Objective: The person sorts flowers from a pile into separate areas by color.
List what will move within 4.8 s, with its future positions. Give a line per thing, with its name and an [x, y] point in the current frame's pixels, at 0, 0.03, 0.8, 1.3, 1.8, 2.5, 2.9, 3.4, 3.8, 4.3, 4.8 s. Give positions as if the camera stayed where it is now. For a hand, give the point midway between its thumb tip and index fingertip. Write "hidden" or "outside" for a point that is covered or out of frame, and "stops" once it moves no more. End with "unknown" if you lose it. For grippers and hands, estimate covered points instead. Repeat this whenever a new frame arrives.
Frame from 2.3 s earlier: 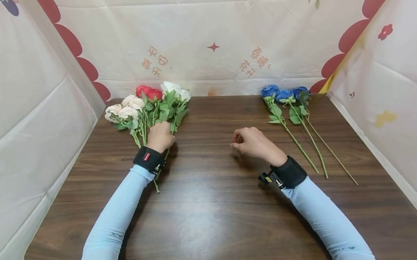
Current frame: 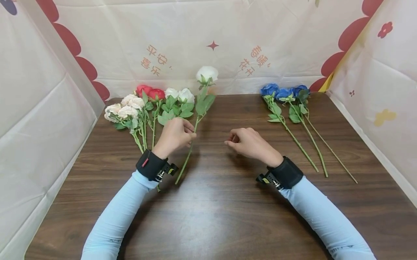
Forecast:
white rose: [197, 119] [199, 119] [220, 127] [221, 123] [221, 124] [232, 124] [246, 123] [261, 125] [268, 124] stops
left hand: [202, 134] [203, 134] [223, 143] [225, 143] stops
right hand: [233, 143] [232, 143] [221, 141] [223, 138] [224, 140] [234, 134] [251, 131] [267, 131] [272, 131] stops

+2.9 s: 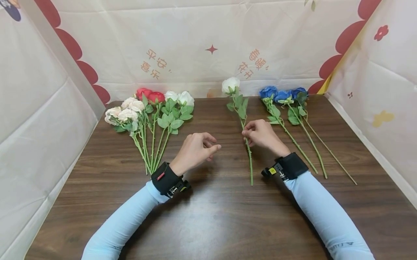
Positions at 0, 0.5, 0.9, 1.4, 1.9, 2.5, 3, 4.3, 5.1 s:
white rose: [242, 124] [258, 126] [265, 125] stops
left hand: [225, 145] [225, 146] [225, 146] [225, 146] [225, 147] [225, 146] [218, 141] [172, 141] [176, 141]
right hand: [249, 133] [266, 133] [271, 133] [272, 131] [271, 131] [257, 127] [238, 139] [235, 143] [234, 144]

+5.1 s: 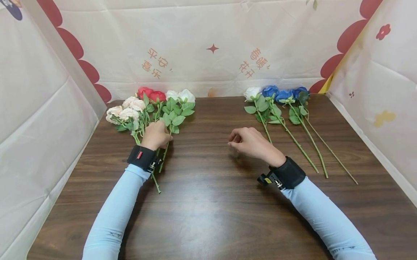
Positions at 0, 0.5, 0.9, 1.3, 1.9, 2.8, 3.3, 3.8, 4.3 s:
white rose: [173, 123] [172, 119] [174, 119] [188, 120] [210, 123] [221, 126] [219, 125] [223, 124] [244, 118]
left hand: [177, 140] [175, 135] [176, 134] [191, 137] [211, 142] [223, 147] stops
right hand: [235, 143] [235, 143] [235, 143] [234, 143] [226, 143] [222, 140] [222, 140] [227, 137] [250, 124]

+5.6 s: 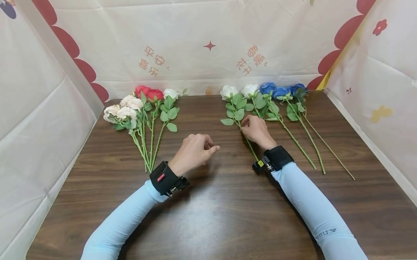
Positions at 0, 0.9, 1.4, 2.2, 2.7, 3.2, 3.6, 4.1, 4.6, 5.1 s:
white rose: [164, 123] [164, 123] [164, 123] [165, 122] [164, 120] [165, 116] [169, 114] [190, 116] [208, 120] [211, 120]
left hand: [223, 149] [215, 142] [181, 129] [166, 133] [163, 132] [172, 123] [176, 121] [197, 126] [217, 135] [220, 137]
right hand: [249, 126] [231, 129] [221, 140] [220, 141] [221, 140] [222, 140] [222, 139] [222, 132] [220, 131] [219, 131]

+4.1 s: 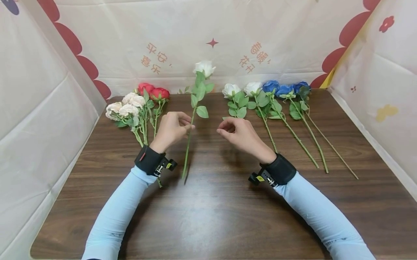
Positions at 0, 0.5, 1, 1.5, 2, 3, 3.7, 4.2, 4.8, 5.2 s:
white rose: [194, 113] [215, 118] [219, 118] [220, 117] [234, 112] [249, 117] stops
left hand: [200, 124] [220, 133] [222, 136] [222, 136] [222, 136] [222, 134] [221, 134] [217, 130] [203, 120] [178, 114]
right hand: [225, 130] [223, 129] [221, 129] [221, 129] [238, 120] [258, 120] [260, 115] [230, 117] [223, 126] [222, 127]

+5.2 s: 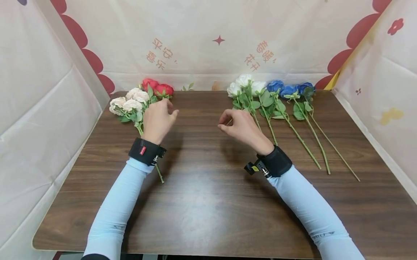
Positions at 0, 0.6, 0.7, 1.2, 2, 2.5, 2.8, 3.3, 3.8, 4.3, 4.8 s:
red rose: [163, 98] [159, 119] [159, 119] [160, 117] [163, 109] [192, 115] [208, 118] [214, 116] [213, 114] [214, 114] [219, 110]
left hand: [182, 111] [162, 126] [162, 127] [163, 125] [165, 120] [198, 126] [212, 131] [219, 131] [219, 129] [220, 131] [217, 127]
right hand: [226, 125] [225, 126] [225, 126] [224, 126] [224, 127] [220, 128] [214, 126] [216, 125] [218, 123] [218, 124] [224, 119]

